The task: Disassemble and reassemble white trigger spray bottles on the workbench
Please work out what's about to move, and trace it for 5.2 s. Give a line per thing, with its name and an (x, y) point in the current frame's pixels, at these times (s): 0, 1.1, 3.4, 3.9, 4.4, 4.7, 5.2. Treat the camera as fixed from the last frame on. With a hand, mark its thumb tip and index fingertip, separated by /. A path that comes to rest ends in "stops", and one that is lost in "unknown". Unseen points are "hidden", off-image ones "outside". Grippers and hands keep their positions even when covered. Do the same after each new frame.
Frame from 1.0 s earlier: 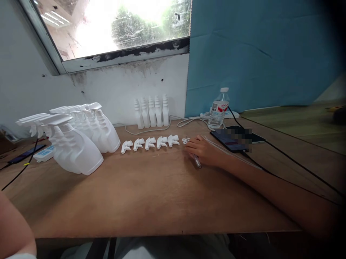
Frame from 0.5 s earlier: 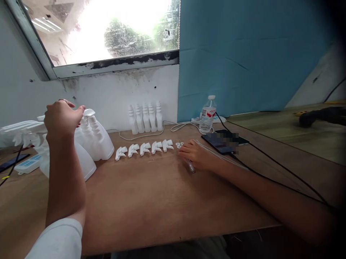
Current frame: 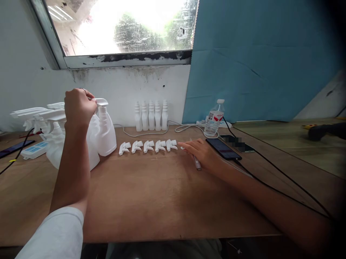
white plastic bottle body: (106, 134) (171, 112) (132, 117) (132, 117) (132, 115) (132, 116) (131, 114)
white trigger spray head: (101, 104) (214, 54) hidden hidden (316, 6) (339, 4) outside
clear-handled screwdriver: (196, 161) (234, 78) hidden hidden (335, 47) (291, 61) (234, 117)
thin translucent dip tube: hidden hidden hidden hidden (264, 109) (274, 107) (273, 101)
left hand: (98, 102)/(96, 100) (160, 123)/(161, 108) (133, 118)/(131, 118) (130, 118)/(127, 115) (141, 128)/(129, 117) (141, 129)/(128, 118) (141, 126)/(130, 115)
right hand: (190, 151)/(179, 146) (202, 69)/(208, 85) unknown

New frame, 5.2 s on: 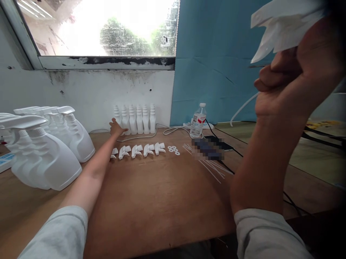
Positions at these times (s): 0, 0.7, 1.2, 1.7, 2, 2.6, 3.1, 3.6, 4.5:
white trigger spray head: (284, 25) (154, 169) (150, 167) (147, 171) (147, 172) (148, 173) (149, 174) (147, 174) (146, 173)
clear-handled screwdriver: (212, 121) (175, 166) (189, 137) (194, 131) (184, 154) (178, 171) (177, 169) (177, 165) (173, 185)
thin translucent dip tube: (242, 106) (199, 157) (205, 161) hidden hidden hidden hidden hidden hidden
left hand: (129, 130)/(116, 120) (159, 168)/(162, 161) (152, 160)/(154, 164) (150, 160)/(148, 169) (150, 161)/(148, 168) stops
right hand: (315, 15)/(301, 64) (160, 170)/(166, 180) (178, 139)/(178, 139) (185, 127)/(184, 132) (165, 154)/(167, 156) (157, 167)/(167, 174) (157, 164)/(169, 172) (157, 161)/(168, 167) (156, 178)/(149, 175)

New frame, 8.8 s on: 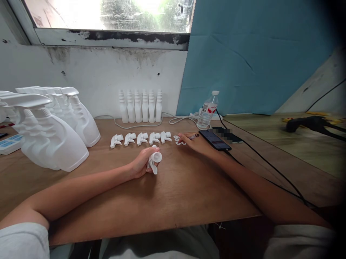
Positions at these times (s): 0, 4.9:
white trigger spray head: (155, 160) (109, 141)

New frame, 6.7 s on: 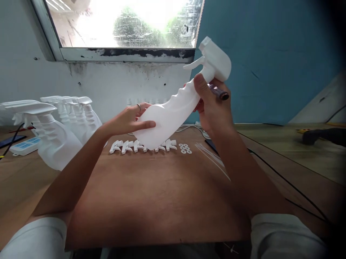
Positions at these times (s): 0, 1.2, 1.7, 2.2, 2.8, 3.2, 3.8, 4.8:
clear-handled screwdriver: (217, 91) (211, 77) hidden hidden (295, 116) (224, 130) (201, 151) (195, 163)
white plastic bottle body: (168, 117) hidden (120, 101) (118, 111) (124, 115) stops
white trigger spray head: (214, 60) (263, 61) (299, 57) (265, 96) (261, 100) (202, 128) (168, 165) (157, 168)
thin translucent dip tube: hidden (212, 100) (240, 126) (238, 132) (244, 143) (223, 180) (228, 209) hidden
right hand: (196, 76)/(193, 82) (225, 83)/(203, 79) (288, 70)/(262, 78) (263, 101)/(249, 101) (265, 102)/(247, 107) (209, 127)/(208, 135) (183, 150)/(181, 162) (177, 159)/(181, 159)

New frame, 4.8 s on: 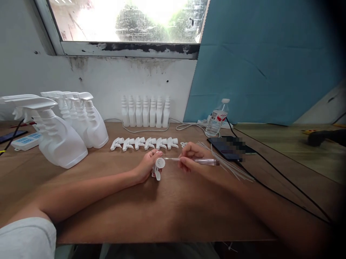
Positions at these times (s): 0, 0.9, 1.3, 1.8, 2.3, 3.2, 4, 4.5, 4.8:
clear-handled screwdriver: (197, 161) (189, 166) (190, 178) (186, 179) (184, 189) hidden (203, 149) (204, 144) (206, 143)
small white ring gasket: (161, 163) (162, 167) (161, 165) (159, 163) (159, 160) (192, 148) (191, 156) stops
right hand: (179, 157)/(183, 157) (173, 161)/(182, 167) (174, 170)/(180, 177) (173, 173)/(174, 177) (168, 176)/(159, 170) (200, 133)/(192, 145) (196, 140)/(193, 147) (197, 146)/(193, 149) (199, 145)/(196, 148)

